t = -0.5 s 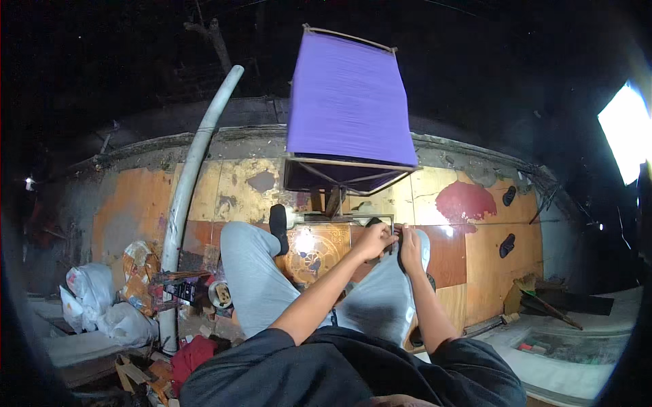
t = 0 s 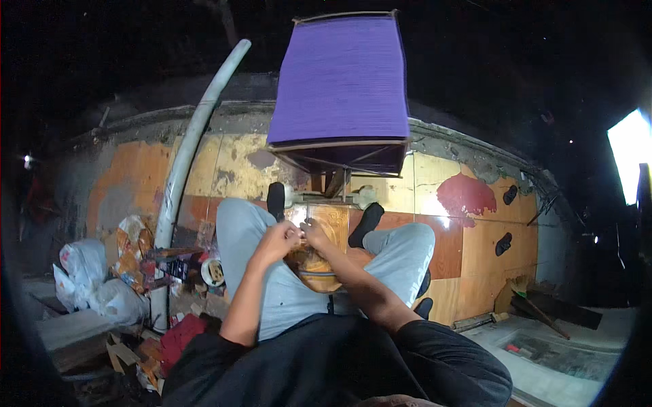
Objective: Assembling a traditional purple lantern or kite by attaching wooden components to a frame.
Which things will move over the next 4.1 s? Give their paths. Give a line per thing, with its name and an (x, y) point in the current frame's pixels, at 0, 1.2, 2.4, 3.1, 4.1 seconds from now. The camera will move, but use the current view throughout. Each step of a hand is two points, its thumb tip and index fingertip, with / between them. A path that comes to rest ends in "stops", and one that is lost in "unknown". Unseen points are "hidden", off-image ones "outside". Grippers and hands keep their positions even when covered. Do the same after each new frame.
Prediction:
wooden crank reel wound with purple thread: (341, 94) (344, 92) (348, 88) (349, 92) (358, 86)
left hand: (296, 232)/(295, 231) (262, 208)/(249, 198) (257, 191)/(251, 192) (255, 191)/(249, 192) (391, 214)/(400, 223)
right hand: (304, 223)/(304, 220) (299, 228)/(308, 222) (300, 231)/(307, 222) (377, 221)/(387, 224) (423, 226)/(432, 230)

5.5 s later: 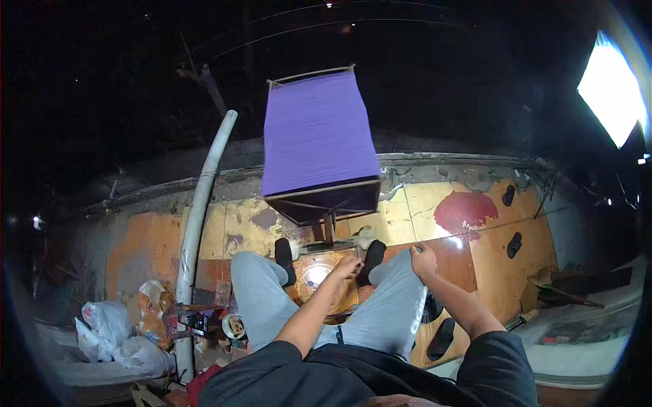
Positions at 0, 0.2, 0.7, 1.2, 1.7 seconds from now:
left hand: (360, 258)/(363, 265) (327, 263)/(321, 270) (349, 254)/(338, 255) (357, 260)/(354, 259) (310, 254)/(299, 257)

